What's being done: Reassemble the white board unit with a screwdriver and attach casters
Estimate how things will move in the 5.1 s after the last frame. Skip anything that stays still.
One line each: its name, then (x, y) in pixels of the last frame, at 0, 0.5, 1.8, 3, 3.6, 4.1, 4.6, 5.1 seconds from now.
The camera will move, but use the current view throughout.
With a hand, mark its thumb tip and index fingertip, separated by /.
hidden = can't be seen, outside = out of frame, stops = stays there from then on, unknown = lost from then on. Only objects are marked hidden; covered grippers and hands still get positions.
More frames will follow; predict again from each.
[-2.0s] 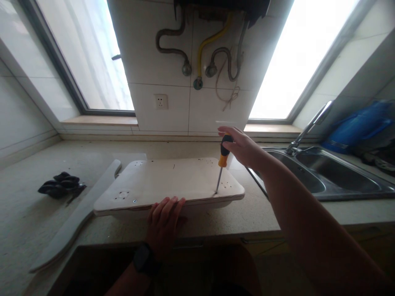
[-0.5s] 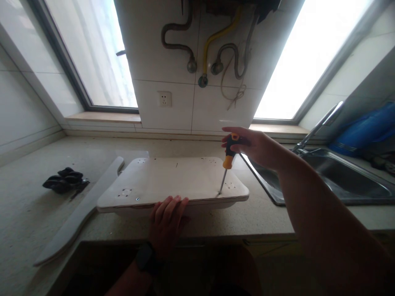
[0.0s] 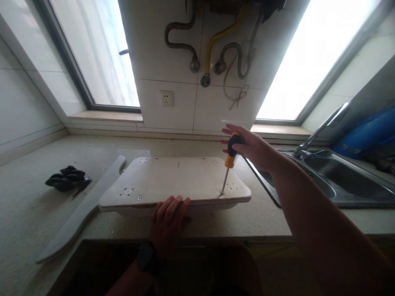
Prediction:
right hand: (230, 146)/(224, 128) (224, 147)/(227, 134) (226, 144)/(231, 132) (232, 149)/(233, 133) (231, 148)/(237, 134) (224, 149)/(229, 131) (227, 149)/(229, 132) (230, 149)/(240, 134)

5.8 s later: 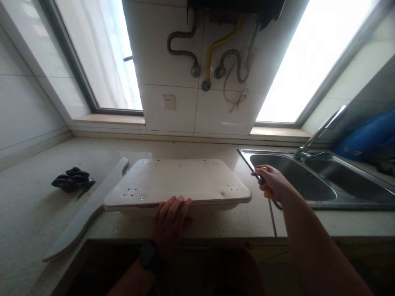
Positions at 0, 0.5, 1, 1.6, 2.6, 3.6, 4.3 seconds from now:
black and yellow screwdriver: (268, 194) (253, 211) (263, 226) (271, 242) (260, 238) (289, 248) (259, 223)
white rectangular board: (180, 181) (180, 181) (189, 185) (207, 184) (202, 184) (199, 196) (198, 193)
left hand: (189, 214)/(189, 201) (190, 215)/(189, 201) (189, 217)/(187, 205) (183, 203)/(184, 186) (176, 198)/(183, 186) (167, 197)/(171, 187) (159, 188)/(165, 176)
right hand: (254, 170)/(257, 169) (238, 181)/(237, 186) (249, 194)/(247, 185) (254, 201)/(255, 198) (248, 201)/(252, 214) (266, 215)/(262, 217) (237, 206)/(246, 217)

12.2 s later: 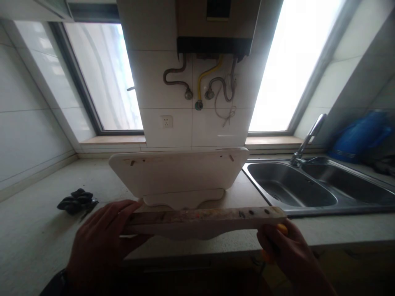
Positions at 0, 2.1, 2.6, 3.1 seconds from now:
black and yellow screwdriver: (269, 255) (240, 195) stops
white wavy-edged side panel: (202, 224) (184, 170) (184, 170) (180, 167)
right hand: (261, 220)/(266, 229) (226, 167)/(236, 161) stops

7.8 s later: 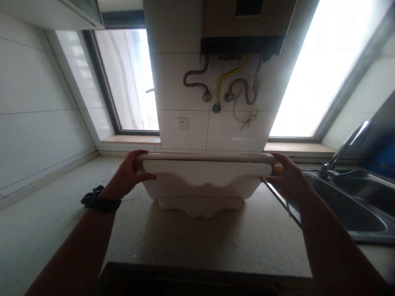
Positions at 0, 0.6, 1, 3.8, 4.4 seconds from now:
black and yellow screwdriver: (281, 178) (276, 173) (276, 175) (291, 216) (290, 245)
white rectangular board: (204, 183) (204, 181) (205, 181) (205, 188) (210, 198)
white wavy-edged side panel: (206, 173) (205, 168) (205, 166) (205, 215) (208, 232)
left hand: (154, 176)/(147, 152) (156, 171)/(149, 149) (156, 172)/(152, 149) (145, 219)/(128, 192) (156, 222)/(145, 204)
right hand: (259, 178)/(268, 154) (254, 175)/(263, 152) (254, 169)/(262, 152) (268, 216)/(283, 193) (268, 224)/(271, 215)

